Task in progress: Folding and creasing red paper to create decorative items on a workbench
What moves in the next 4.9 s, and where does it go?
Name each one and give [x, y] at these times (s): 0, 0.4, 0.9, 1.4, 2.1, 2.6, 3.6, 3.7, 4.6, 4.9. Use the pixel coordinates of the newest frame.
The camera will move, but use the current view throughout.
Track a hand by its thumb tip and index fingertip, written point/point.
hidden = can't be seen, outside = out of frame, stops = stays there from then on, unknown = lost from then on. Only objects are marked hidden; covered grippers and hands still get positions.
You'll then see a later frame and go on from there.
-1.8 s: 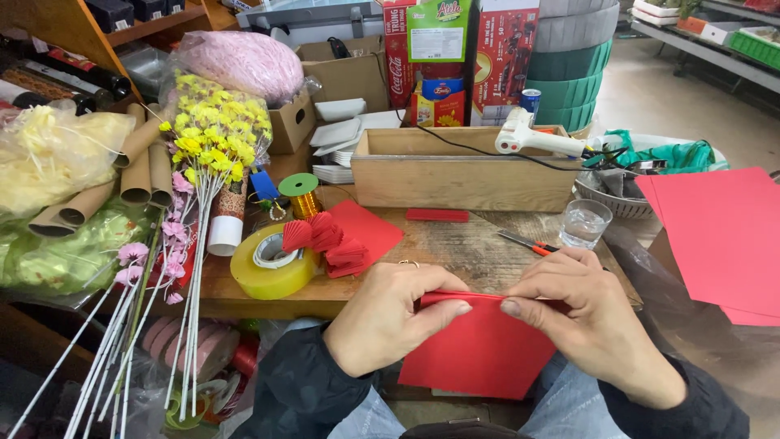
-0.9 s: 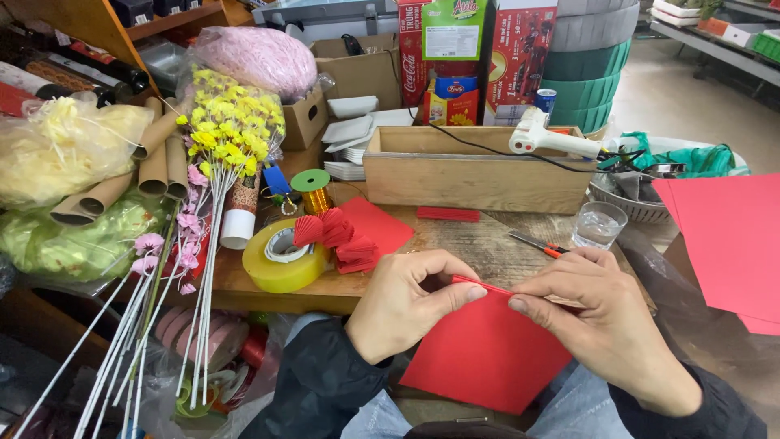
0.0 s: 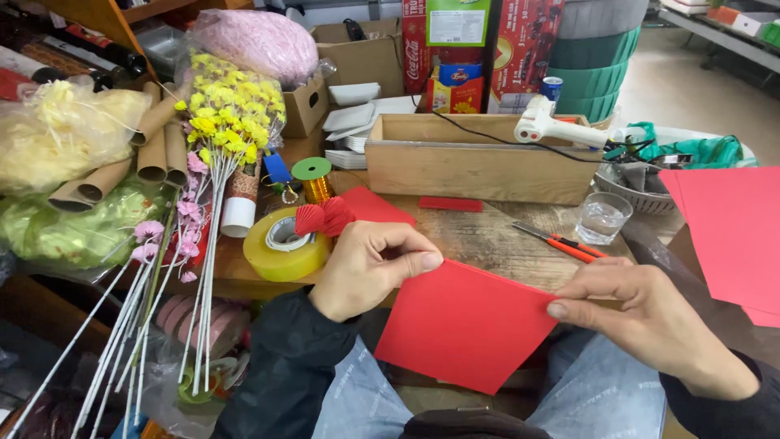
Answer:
red paper sheet with pleated edge: [469, 322] [495, 317] [511, 328] [518, 331] [487, 234] [479, 259] [513, 262] [513, 263] [541, 353] [497, 361]
left hand: [439, 259]/[437, 261] [429, 278]/[436, 270] [444, 293]/[436, 297] [491, 300]/[463, 311] [456, 284]/[460, 281] [447, 290]/[458, 290] [470, 310]/[464, 304] [469, 308]/[464, 302] [388, 275]/[397, 271] [501, 325]/[508, 258]
right hand: [549, 312]/[551, 322] [566, 278]/[563, 287] [582, 298]/[581, 300] [516, 273]/[514, 257] [525, 292]/[524, 300] [545, 268]/[527, 294] [530, 314]/[535, 316] [530, 312]/[533, 311] [621, 286]/[601, 281] [574, 302]/[531, 316]

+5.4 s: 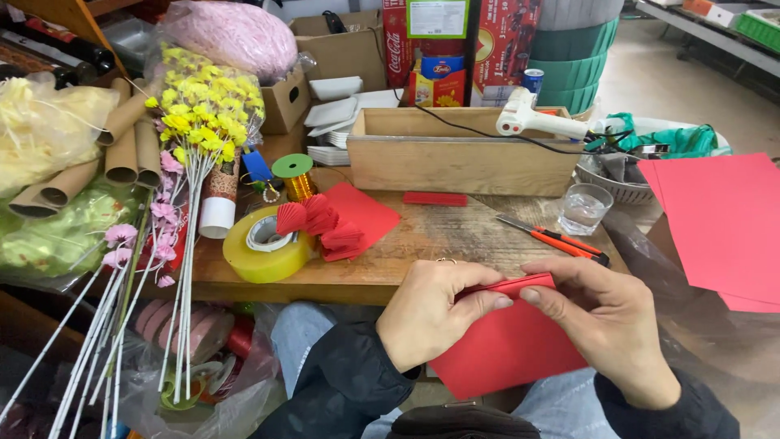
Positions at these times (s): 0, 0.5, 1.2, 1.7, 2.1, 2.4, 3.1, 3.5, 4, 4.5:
red paper sheet with pleated edge: [506, 338] [502, 350] [497, 347] [502, 348] [497, 339] [499, 318] [509, 316] [513, 319] [503, 330] [496, 343]
left hand: [509, 298]/[511, 289] [509, 289]/[497, 305] [509, 286]/[498, 307] [499, 288]/[500, 287] [491, 292]/[492, 290] [480, 289]/[481, 288] [466, 289]/[464, 284] [455, 290]/[452, 287] [490, 311]/[466, 288] [509, 302]/[478, 315]
right hand: [526, 295]/[528, 269] [520, 288]/[520, 273] [525, 281]/[520, 277] [532, 271]/[527, 268] [538, 275]/[535, 269] [556, 268]/[557, 262] [581, 264]/[582, 252] [585, 266]/[584, 254] [558, 276]/[560, 269] [530, 295]/[518, 284]

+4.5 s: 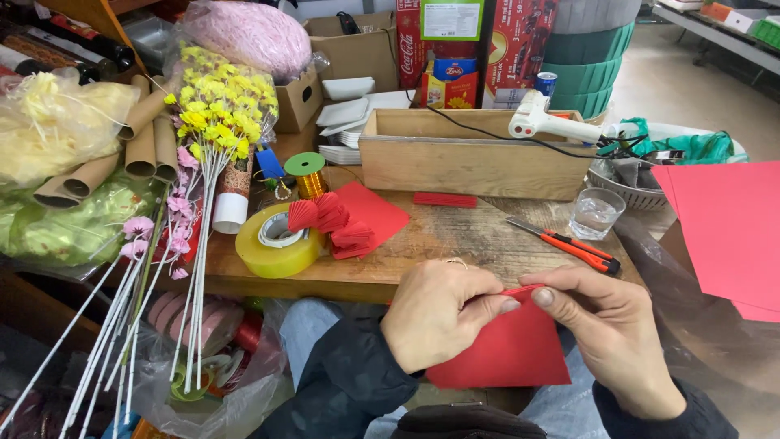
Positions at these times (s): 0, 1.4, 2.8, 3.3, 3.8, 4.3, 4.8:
red paper sheet with pleated edge: [502, 341] [473, 234] [488, 365] [495, 356] [492, 338] stops
left hand: [516, 301]/[485, 313] [460, 309]/[460, 295] [431, 304]/[434, 293] [406, 267]/[411, 225] [503, 296]/[502, 278] [500, 289]/[500, 285] [499, 281]/[497, 281]
right hand: [537, 295]/[525, 284] [503, 301]/[512, 299] [543, 292]/[529, 294] [574, 290]/[542, 297] [528, 295]/[519, 266] [518, 280]/[517, 267] [515, 273]/[515, 264]

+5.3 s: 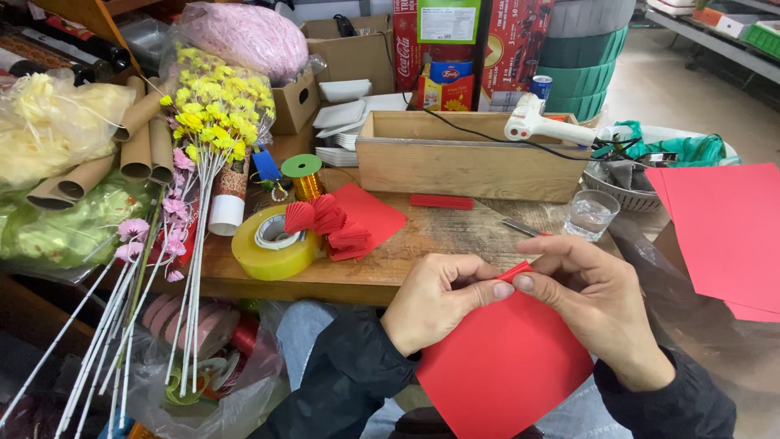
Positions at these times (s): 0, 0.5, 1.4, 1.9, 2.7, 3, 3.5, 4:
red paper sheet with pleated edge: [502, 354] [504, 352] [504, 346] [499, 345] [498, 304] [482, 300] [464, 335] [469, 322]
left hand: [508, 287]/[507, 294] [510, 280]/[500, 290] [508, 269]/[501, 285] [499, 279]/[493, 285] [477, 285]/[468, 266] [472, 290]/[472, 269] [472, 280]/[466, 271] [465, 265]/[455, 254]
right hand: [520, 279]/[519, 249] [519, 266]/[509, 264] [512, 264]/[505, 258] [517, 257]/[518, 262] [558, 241]/[557, 237] [522, 277]/[518, 245] [495, 286]/[486, 286] [496, 273]/[484, 274]

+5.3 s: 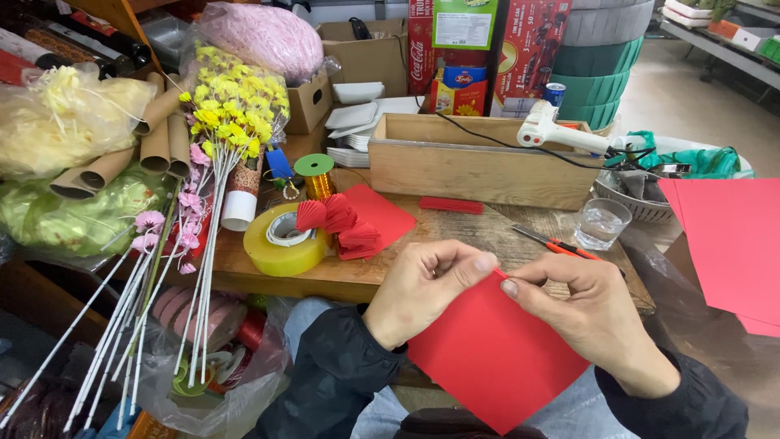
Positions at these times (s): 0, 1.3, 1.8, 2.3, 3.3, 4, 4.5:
red paper sheet with pleated edge: [492, 346] [469, 313] [499, 321] [524, 344] [526, 283] [516, 246] [500, 266]
left hand: [489, 262]/[494, 276] [451, 243]/[447, 243] [465, 308]/[458, 264] [520, 311]/[505, 324] [465, 259]/[468, 250] [506, 306]/[498, 298] [483, 339]/[478, 328]
right hand: [506, 285]/[503, 290] [540, 319]/[543, 326] [561, 299]/[558, 297] [531, 293]/[526, 291] [584, 237]/[604, 202] [519, 301]/[525, 303] [532, 338]/[557, 355]

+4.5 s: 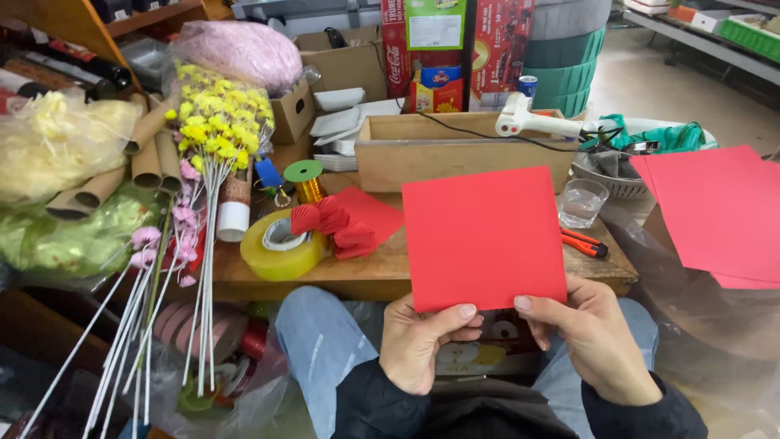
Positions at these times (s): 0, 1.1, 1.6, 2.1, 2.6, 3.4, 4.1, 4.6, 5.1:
red paper sheet with pleated edge: [483, 240] [481, 272] [488, 366] [523, 357] [492, 349] [500, 355] [501, 349] [499, 322] [500, 310]
left hand: [473, 308]/[467, 299] [462, 334]/[458, 330] [423, 335]/[430, 323] [354, 280]/[361, 264] [497, 306]/[499, 291] [509, 294]/[511, 292] [510, 286]/[506, 295] [496, 291]/[495, 293] [486, 288]/[483, 282]
right hand: [517, 302]/[540, 315] [514, 333]/[520, 329] [556, 317]/[536, 317] [626, 303]/[582, 313] [567, 297]/[540, 255] [521, 291]/[515, 277] [521, 276]/[519, 278] [535, 271]/[534, 268] [556, 262]/[560, 255]

